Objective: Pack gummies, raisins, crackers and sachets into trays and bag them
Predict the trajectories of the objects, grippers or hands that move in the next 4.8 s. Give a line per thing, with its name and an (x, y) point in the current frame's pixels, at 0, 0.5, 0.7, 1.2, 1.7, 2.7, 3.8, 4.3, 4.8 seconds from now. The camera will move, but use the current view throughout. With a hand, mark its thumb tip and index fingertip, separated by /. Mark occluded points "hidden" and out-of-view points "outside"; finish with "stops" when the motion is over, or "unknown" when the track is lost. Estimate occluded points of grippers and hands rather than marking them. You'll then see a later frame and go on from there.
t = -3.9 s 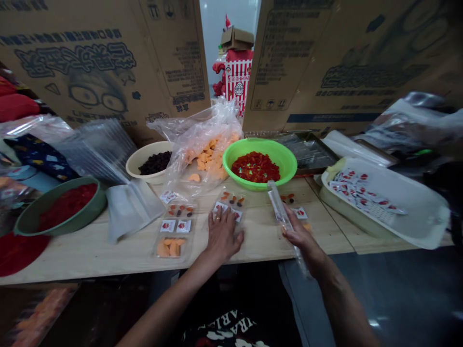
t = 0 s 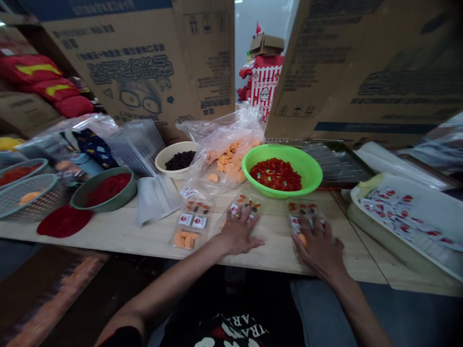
clear snack tray with orange pieces and sachets: (191, 225) (191, 225) (191, 225) (205, 223) (225, 224) (218, 225) (225, 230) (229, 242) (184, 286)
clear snack tray with orange pieces and sachets: (244, 215) (245, 225) (251, 219) (258, 226) (267, 230) stops
clear plastic tray lid: (244, 215) (246, 225) (251, 219) (259, 226) (274, 231) hidden hidden hidden hidden
clear plastic bag: hidden hidden hidden hidden hidden (148, 200) (210, 211) (177, 207) (167, 226)
left hand: (262, 246)/(258, 216) (247, 257)/(243, 222) (250, 254)/(254, 236) (217, 235)/(211, 212) (230, 226)/(225, 208) (161, 212)/(165, 213) (197, 236)/(207, 220) (166, 230)/(177, 210) unknown
right hand: (297, 233)/(301, 219) (264, 227)/(264, 210) (255, 226)/(256, 214) (249, 231)/(252, 215) (241, 223)/(245, 209) (170, 213)/(164, 204) (236, 214)/(239, 208) (226, 223)/(227, 216) (185, 257)/(177, 251)

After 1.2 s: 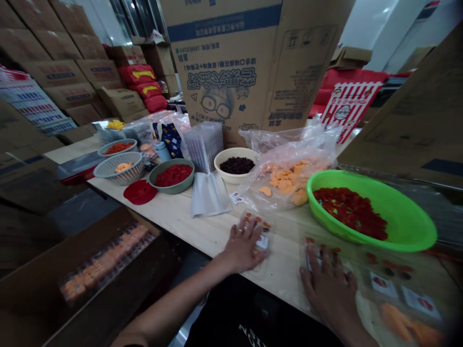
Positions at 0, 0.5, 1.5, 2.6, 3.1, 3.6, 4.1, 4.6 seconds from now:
clear snack tray with orange pieces and sachets: (256, 238) (279, 248) (274, 246) (273, 253) (290, 274) (261, 311) (226, 312) (249, 275)
clear snack tray with orange pieces and sachets: (323, 267) (337, 277) stops
clear plastic tray lid: (323, 267) (348, 284) hidden hidden hidden hidden hidden hidden
clear plastic bag: hidden hidden (205, 196) (262, 226) (235, 213) (225, 229) (212, 249) (235, 245)
left hand: (267, 256)/(262, 228) (283, 252)/(279, 229) (213, 210)/(216, 213) (244, 248)/(259, 235) (220, 232)/(236, 216) unknown
right hand: (306, 266)/(310, 249) (298, 254)/(303, 238) (224, 215)/(219, 204) (291, 240)/(293, 233) (287, 249)/(286, 241) (263, 277)/(244, 263) (227, 274)/(208, 249) (250, 251)/(241, 236)

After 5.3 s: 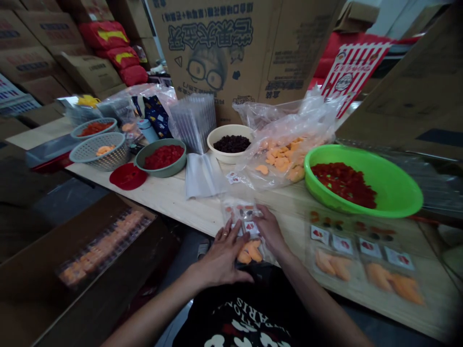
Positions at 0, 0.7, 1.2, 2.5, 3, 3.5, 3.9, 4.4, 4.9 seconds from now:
clear snack tray with orange pieces and sachets: (247, 234) (244, 218) (284, 215) (279, 201) stops
clear snack tray with orange pieces and sachets: (331, 246) (331, 246) (331, 246) (304, 256) (232, 241) (214, 235) (217, 223) (221, 221) (230, 213)
clear plastic bag: (245, 224) (244, 209) (285, 211) (279, 199) stops
clear plastic bag: hidden hidden hidden (202, 179) (202, 180) (202, 183) (202, 184) (205, 184) (227, 199)
left hand: (245, 276)/(249, 232) (246, 249)/(244, 229) (271, 233)/(278, 235) (210, 199)/(209, 203) (201, 195)/(206, 193) (200, 193)/(203, 195) (196, 200)/(205, 189) (192, 198)/(204, 185) (212, 215)/(220, 198)
right hand: (254, 216)/(252, 208) (246, 244)/(237, 236) (288, 252)/(275, 247) (316, 247)/(316, 237) (237, 228)/(239, 221) (219, 221)/(214, 214) (220, 211)/(214, 205) (224, 209)/(218, 205) (236, 203)/(235, 194)

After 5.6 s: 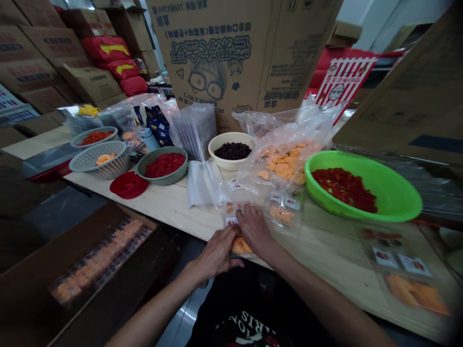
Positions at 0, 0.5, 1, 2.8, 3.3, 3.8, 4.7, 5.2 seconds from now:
clear snack tray with orange pieces and sachets: (240, 229) (245, 231) (301, 225) (286, 200) stops
clear snack tray with orange pieces and sachets: (400, 268) (400, 268) (400, 268) (346, 254) (354, 257) (307, 244) (230, 224) (239, 239)
clear plastic bag: (240, 218) (245, 224) (304, 220) (286, 202) stops
clear plastic bag: hidden hidden hidden (209, 183) (209, 183) (206, 186) (204, 191) (236, 223)
left hand: (245, 265)/(243, 232) (237, 263)/(246, 246) (287, 250)/(301, 249) (201, 199)/(203, 195) (201, 195)/(200, 189) (199, 195)/(198, 197) (193, 210)/(206, 196) (221, 250)/(235, 226)
right hand: (242, 223)/(239, 218) (247, 277)/(233, 273) (298, 267)/(281, 265) (354, 243)/(358, 247) (364, 249)/(369, 247) unknown

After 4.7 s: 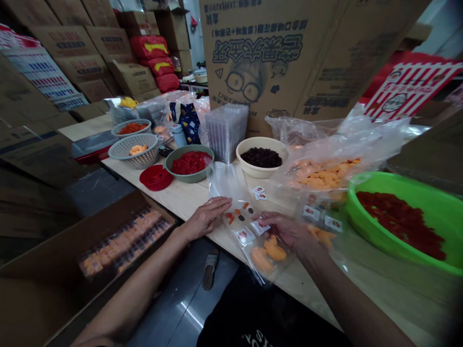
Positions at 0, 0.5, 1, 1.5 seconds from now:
clear snack tray with orange pieces and sachets: (255, 237) (266, 258) (262, 252) (264, 240)
clear plastic bag: (231, 198) (261, 237) (259, 232) (259, 230)
left hand: (218, 215)/(235, 204) (243, 265)/(263, 242) (260, 291)/(262, 253) (246, 265)/(253, 255)
right hand: (259, 226)/(253, 219) (274, 243)/(276, 226) (259, 244)/(255, 235) (256, 281)/(246, 275)

